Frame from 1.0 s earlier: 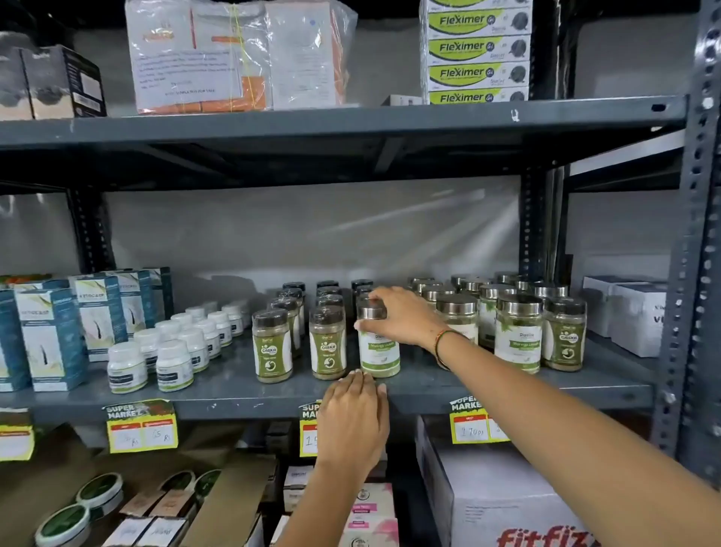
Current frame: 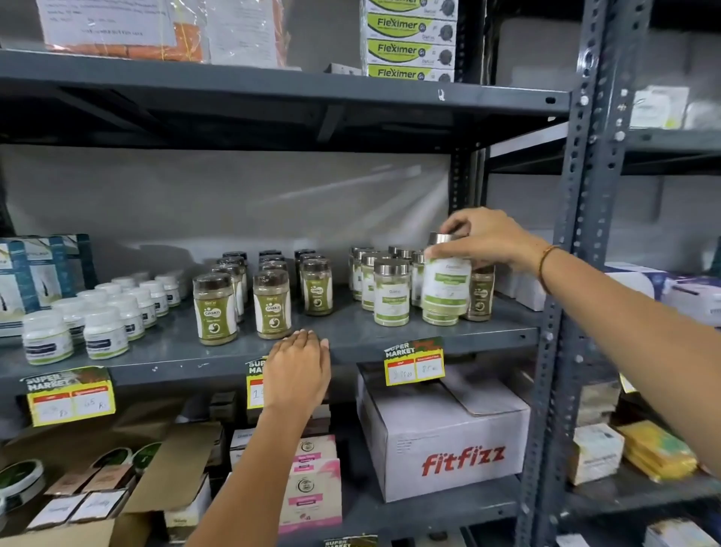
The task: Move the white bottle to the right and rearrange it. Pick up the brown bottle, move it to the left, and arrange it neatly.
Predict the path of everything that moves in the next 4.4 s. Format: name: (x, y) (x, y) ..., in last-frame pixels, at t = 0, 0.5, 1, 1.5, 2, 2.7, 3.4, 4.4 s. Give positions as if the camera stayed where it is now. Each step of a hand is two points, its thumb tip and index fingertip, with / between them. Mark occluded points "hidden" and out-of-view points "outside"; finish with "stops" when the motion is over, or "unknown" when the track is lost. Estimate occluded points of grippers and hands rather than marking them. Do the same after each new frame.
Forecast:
white-label jar with silver lid: (445, 282) (512, 287) stops
brown jar with olive label and dark lid: (480, 293) (480, 293) (480, 293) (480, 293) (475, 291) (430, 210) (328, 295) (322, 300)
right hand: (424, 250)/(438, 235) (485, 275)/(504, 256) (488, 280)/(508, 266) (465, 269)/(472, 245) (463, 279)/(464, 260) (418, 203)/(424, 178) (308, 282)/(315, 264) (371, 252)/(384, 229)

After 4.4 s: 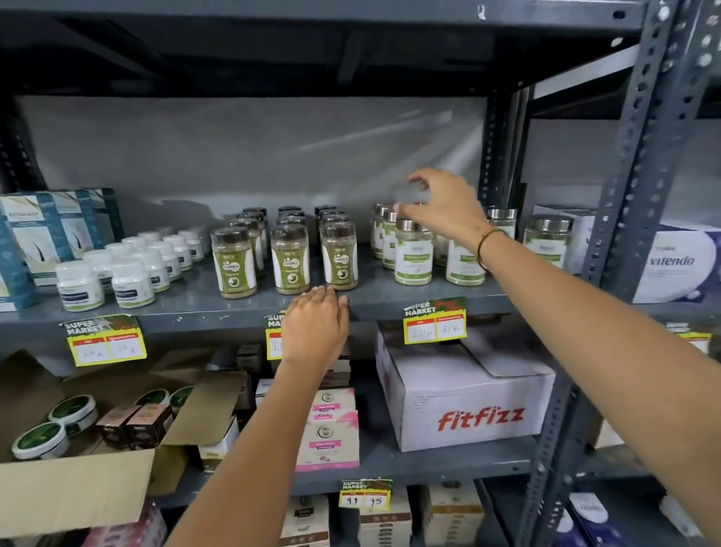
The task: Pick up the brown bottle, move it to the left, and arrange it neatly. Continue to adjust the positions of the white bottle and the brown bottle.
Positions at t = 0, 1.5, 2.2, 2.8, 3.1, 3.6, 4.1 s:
white-label jar with silver lid: (546, 246) (520, 249) stops
right hand: (392, 205)/(408, 180) (498, 232)/(506, 216) (450, 232)/(459, 209) (449, 235)/(459, 208) (393, 193)/(403, 163) (327, 254)/(327, 219) (330, 253)/(332, 220)

